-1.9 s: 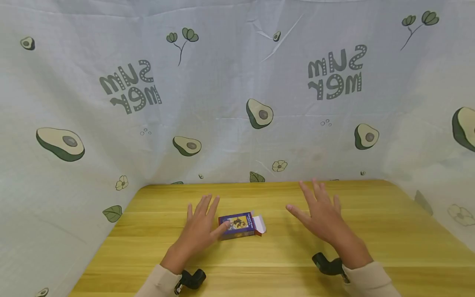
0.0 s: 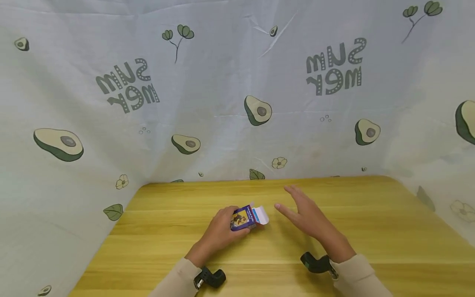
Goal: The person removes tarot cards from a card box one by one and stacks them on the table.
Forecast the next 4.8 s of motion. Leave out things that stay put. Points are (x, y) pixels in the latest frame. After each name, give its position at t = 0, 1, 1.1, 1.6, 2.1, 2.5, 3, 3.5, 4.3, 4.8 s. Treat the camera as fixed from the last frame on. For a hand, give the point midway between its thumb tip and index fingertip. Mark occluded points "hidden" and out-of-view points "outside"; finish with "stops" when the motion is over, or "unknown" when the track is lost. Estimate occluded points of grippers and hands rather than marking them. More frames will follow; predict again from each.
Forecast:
purple tarot card box: (241, 219) (250, 225) (250, 226) stops
tarot card with figure against blue sky: (255, 215) (266, 221) (267, 222) (268, 224) (268, 224) (268, 223) (268, 224) stops
left hand: (253, 221) (263, 227) (264, 228) stops
right hand: (290, 197) (274, 208) (274, 210) (277, 217) (276, 222) (275, 224) (275, 225) (275, 224) (277, 222) (281, 220)

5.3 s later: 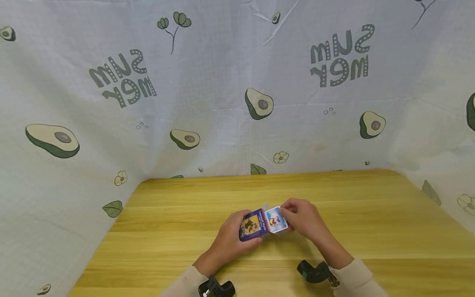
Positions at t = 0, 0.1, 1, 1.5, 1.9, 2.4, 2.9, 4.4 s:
tarot card with figure against blue sky: (275, 220) (276, 219) (285, 214) (294, 207) (300, 200) (303, 195) (305, 198) (314, 218)
right hand: (289, 212) (290, 211) (307, 202) (318, 195) (326, 190) (329, 191) (330, 194) (330, 204)

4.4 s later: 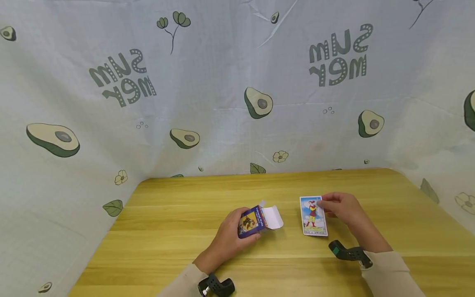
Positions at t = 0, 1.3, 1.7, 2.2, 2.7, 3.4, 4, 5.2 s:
tarot card with figure against blue sky: (313, 216) (315, 226) (316, 226) (316, 227) (317, 227) (316, 227) (318, 224) (318, 224)
right hand: (329, 202) (330, 214) (330, 214) (329, 215) (329, 214) (329, 212) (326, 207) (313, 194)

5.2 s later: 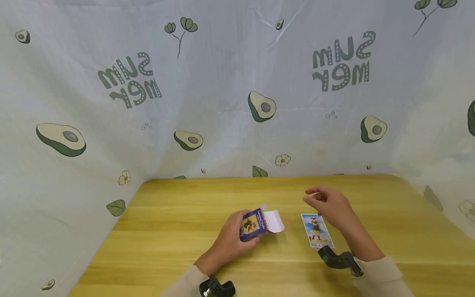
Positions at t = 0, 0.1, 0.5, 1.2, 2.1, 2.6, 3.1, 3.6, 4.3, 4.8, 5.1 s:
tarot card with pastel sky and yellow field: hidden hidden hidden hidden hidden hidden (267, 216) (269, 217) (272, 217) (275, 215) (277, 214)
right hand: (315, 198) (311, 196) (297, 193) (279, 209) (277, 219) (277, 221) (279, 222) (282, 222) (287, 218) (293, 214) (296, 211)

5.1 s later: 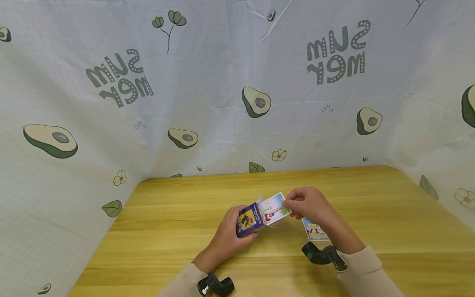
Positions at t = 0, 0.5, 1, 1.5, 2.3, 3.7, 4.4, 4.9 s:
tarot card with pastel sky and yellow field: (275, 210) (277, 207) (281, 206) (286, 202) (290, 198) (305, 201) (313, 204) (317, 211)
right hand: (293, 206) (298, 203) (305, 200) (311, 196) (316, 193) (324, 189) (328, 190) (332, 199)

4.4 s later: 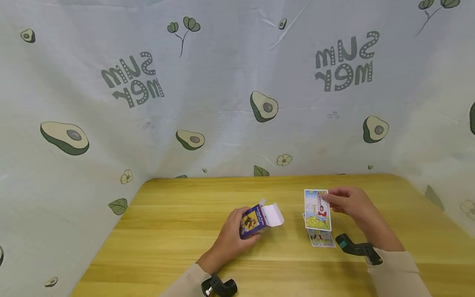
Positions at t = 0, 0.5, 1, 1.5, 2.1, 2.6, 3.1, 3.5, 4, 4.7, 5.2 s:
tarot card with pastel sky and yellow field: (318, 210) (322, 218) (323, 223) (322, 226) (321, 228) stops
right hand: (333, 196) (336, 205) (337, 211) (335, 214) (335, 217) (333, 217) (332, 219) stops

